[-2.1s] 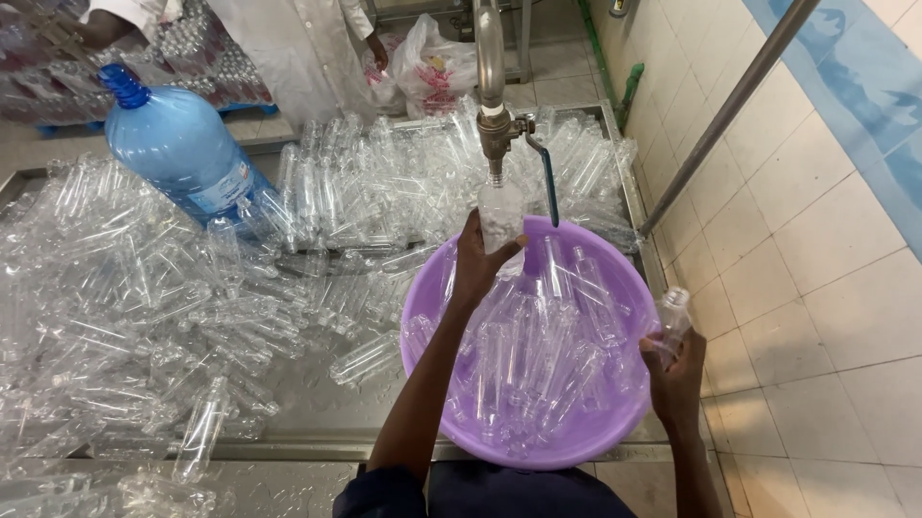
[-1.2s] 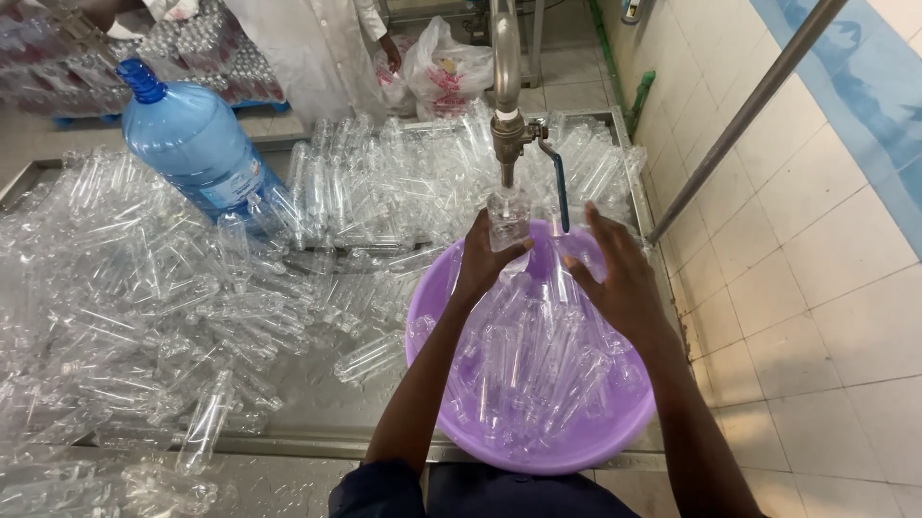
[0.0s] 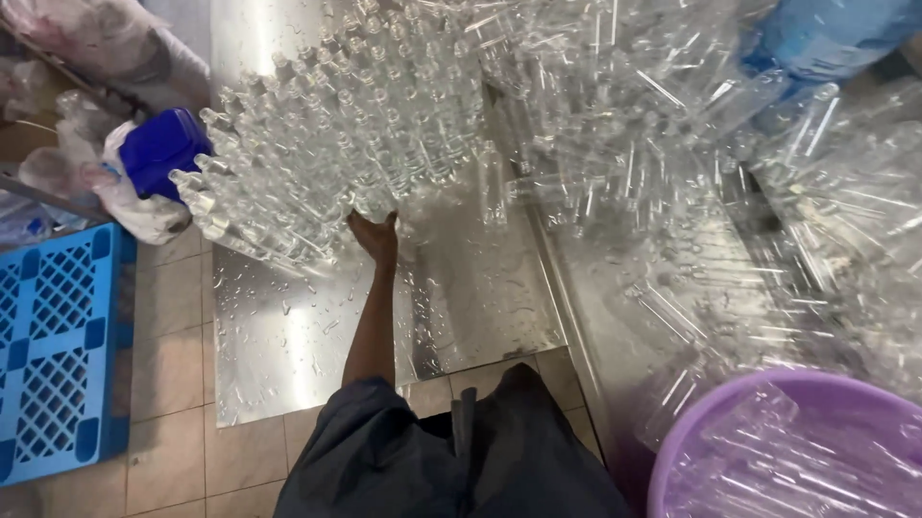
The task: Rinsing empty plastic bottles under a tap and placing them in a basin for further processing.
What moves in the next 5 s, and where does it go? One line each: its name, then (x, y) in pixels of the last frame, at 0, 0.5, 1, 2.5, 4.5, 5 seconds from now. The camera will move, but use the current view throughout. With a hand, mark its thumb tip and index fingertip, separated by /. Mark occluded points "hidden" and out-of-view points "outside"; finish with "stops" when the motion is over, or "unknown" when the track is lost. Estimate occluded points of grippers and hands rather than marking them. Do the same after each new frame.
clear plastic bottle: hidden hidden outside outside (453, 248) (374, 212)
left hand: (401, 210)/(357, 206) (352, 206)/(357, 211) (362, 201)/(371, 193) outside (484, 263)/(447, 246) (398, 222)/(357, 223)

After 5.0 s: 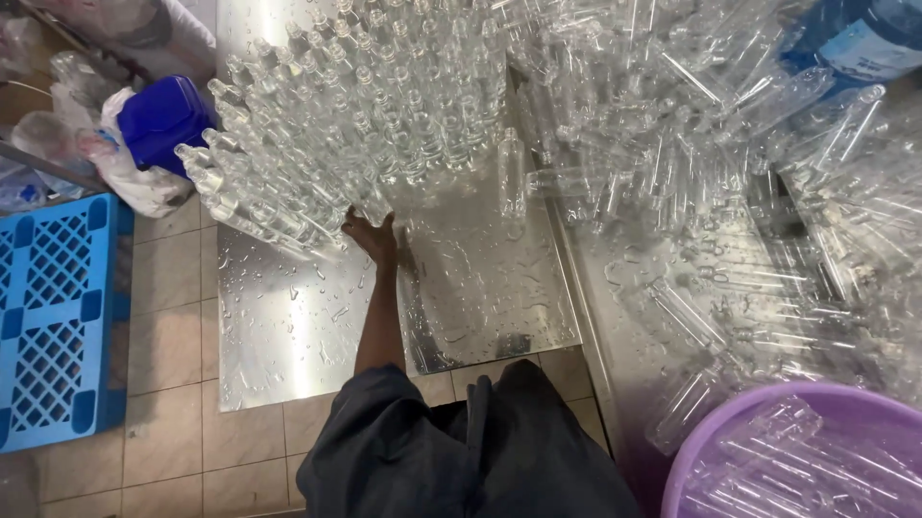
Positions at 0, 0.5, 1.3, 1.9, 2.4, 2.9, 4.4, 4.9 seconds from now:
clear plastic bottle: hidden outside outside outside outside outside (391, 190) hidden
left hand: (392, 209)/(350, 209) (394, 213)/(393, 210) outside outside outside outside (417, 207)/(369, 201) (402, 192)/(387, 198)

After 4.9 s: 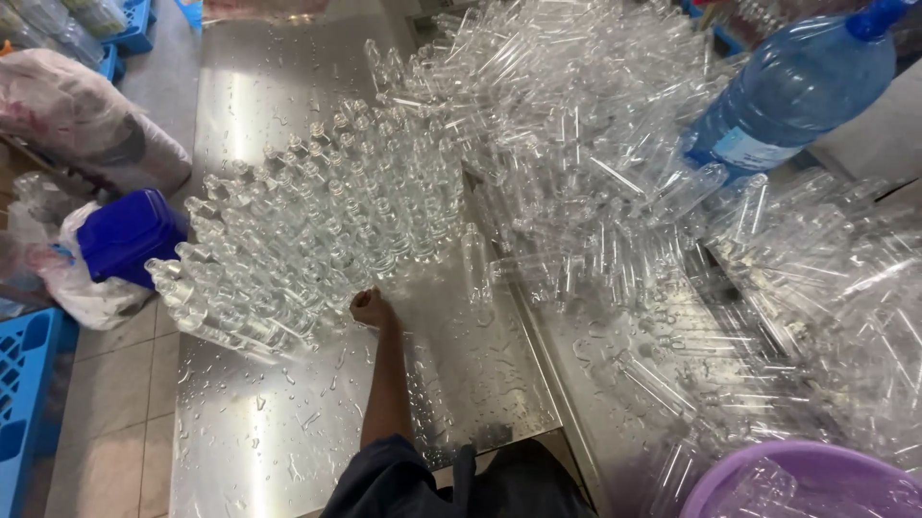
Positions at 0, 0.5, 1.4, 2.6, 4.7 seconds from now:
left hand: (378, 282)/(364, 288) (721, 390)/(704, 344) outside outside (446, 292)/(419, 295)

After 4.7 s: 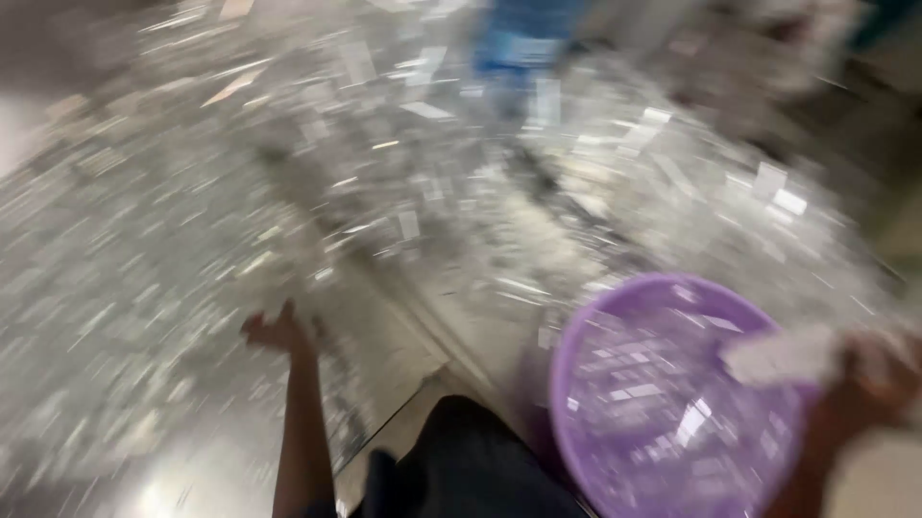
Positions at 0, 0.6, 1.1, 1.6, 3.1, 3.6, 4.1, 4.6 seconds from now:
clear plastic bottle: (785, 355) (839, 363) (810, 338) (811, 328) (276, 357) (139, 377) hidden hidden
clear plastic bottle: hidden hidden hidden (812, 450) hidden hidden (787, 333) (821, 369)
left hand: (284, 292)/(256, 308) (823, 422)/(798, 340) (805, 394)/(774, 314) (803, 386)/(781, 311) (313, 355)/(260, 369) (183, 361)/(128, 400) (153, 380)/(169, 383) (680, 374)/(677, 322)
right hand: (855, 336)/(858, 344) (863, 359)/outside (660, 389)/(655, 367) (766, 454)/(822, 434) unknown

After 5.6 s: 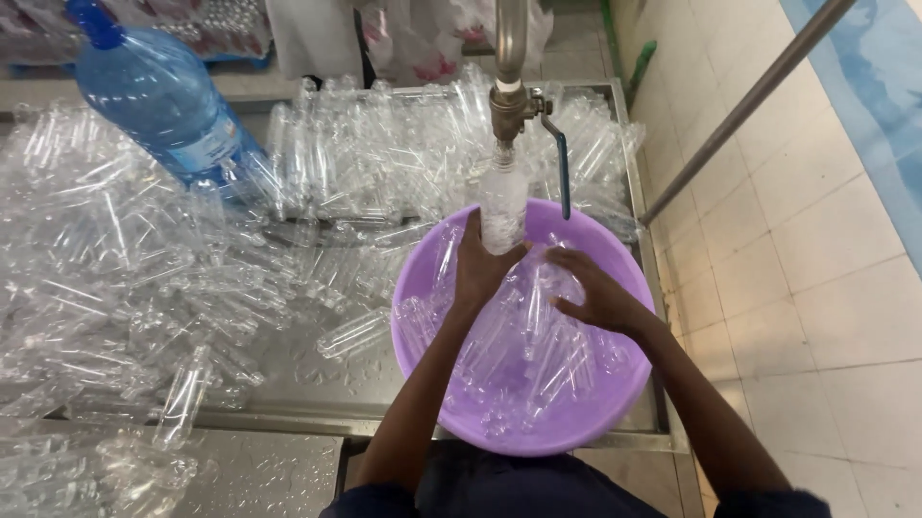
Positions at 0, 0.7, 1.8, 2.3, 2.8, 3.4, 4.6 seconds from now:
clear plastic bottle: (503, 206) (497, 207) outside outside hidden hidden hidden
clear plastic bottle: (542, 295) (578, 222) hidden hidden (541, 220) (527, 231) (513, 208)
left hand: (534, 246)/(493, 205) (523, 241)/(485, 200) (245, 481)/(221, 506) (192, 499)/outside outside (296, 366)/(274, 355) (536, 250)/(500, 210)
right hand: (556, 303)/(546, 261) (556, 229)/(576, 174) unknown

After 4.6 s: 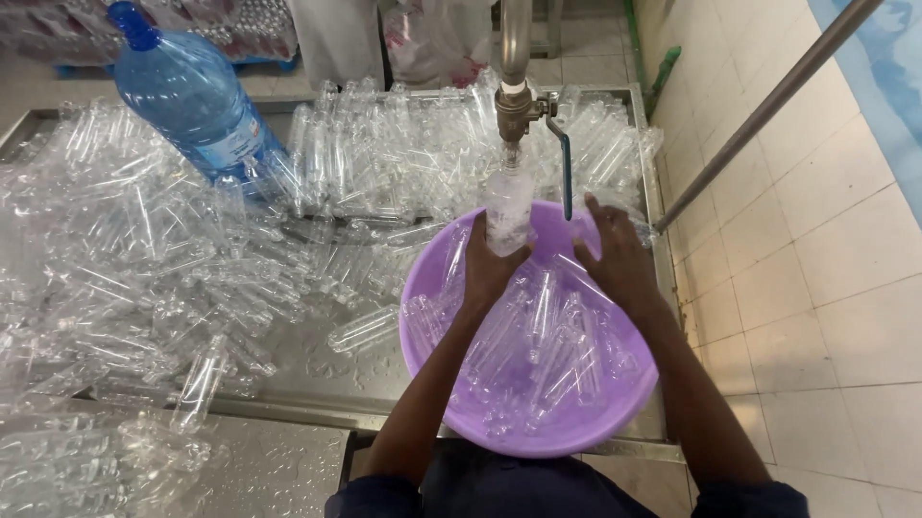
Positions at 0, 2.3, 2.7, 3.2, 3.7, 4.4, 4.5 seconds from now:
clear plastic bottle: (591, 230) (538, 219) (537, 220) (548, 204) (542, 202) (533, 205) (532, 204)
clear plastic bottle: hidden hidden hidden hidden (607, 276) (661, 274) (685, 270)
left hand: (528, 252)/(495, 213) outside (395, 329)/(371, 309) (576, 252)/(535, 199) (567, 245)/(529, 196) (557, 247)/(519, 201) (556, 247)/(518, 202)
right hand: (575, 244)/(587, 199) (541, 188)/(572, 170) (531, 210)/(596, 155) (606, 183)/(637, 134) (589, 192)/(634, 128) (665, 264)/(716, 235) (708, 245)/(760, 217)

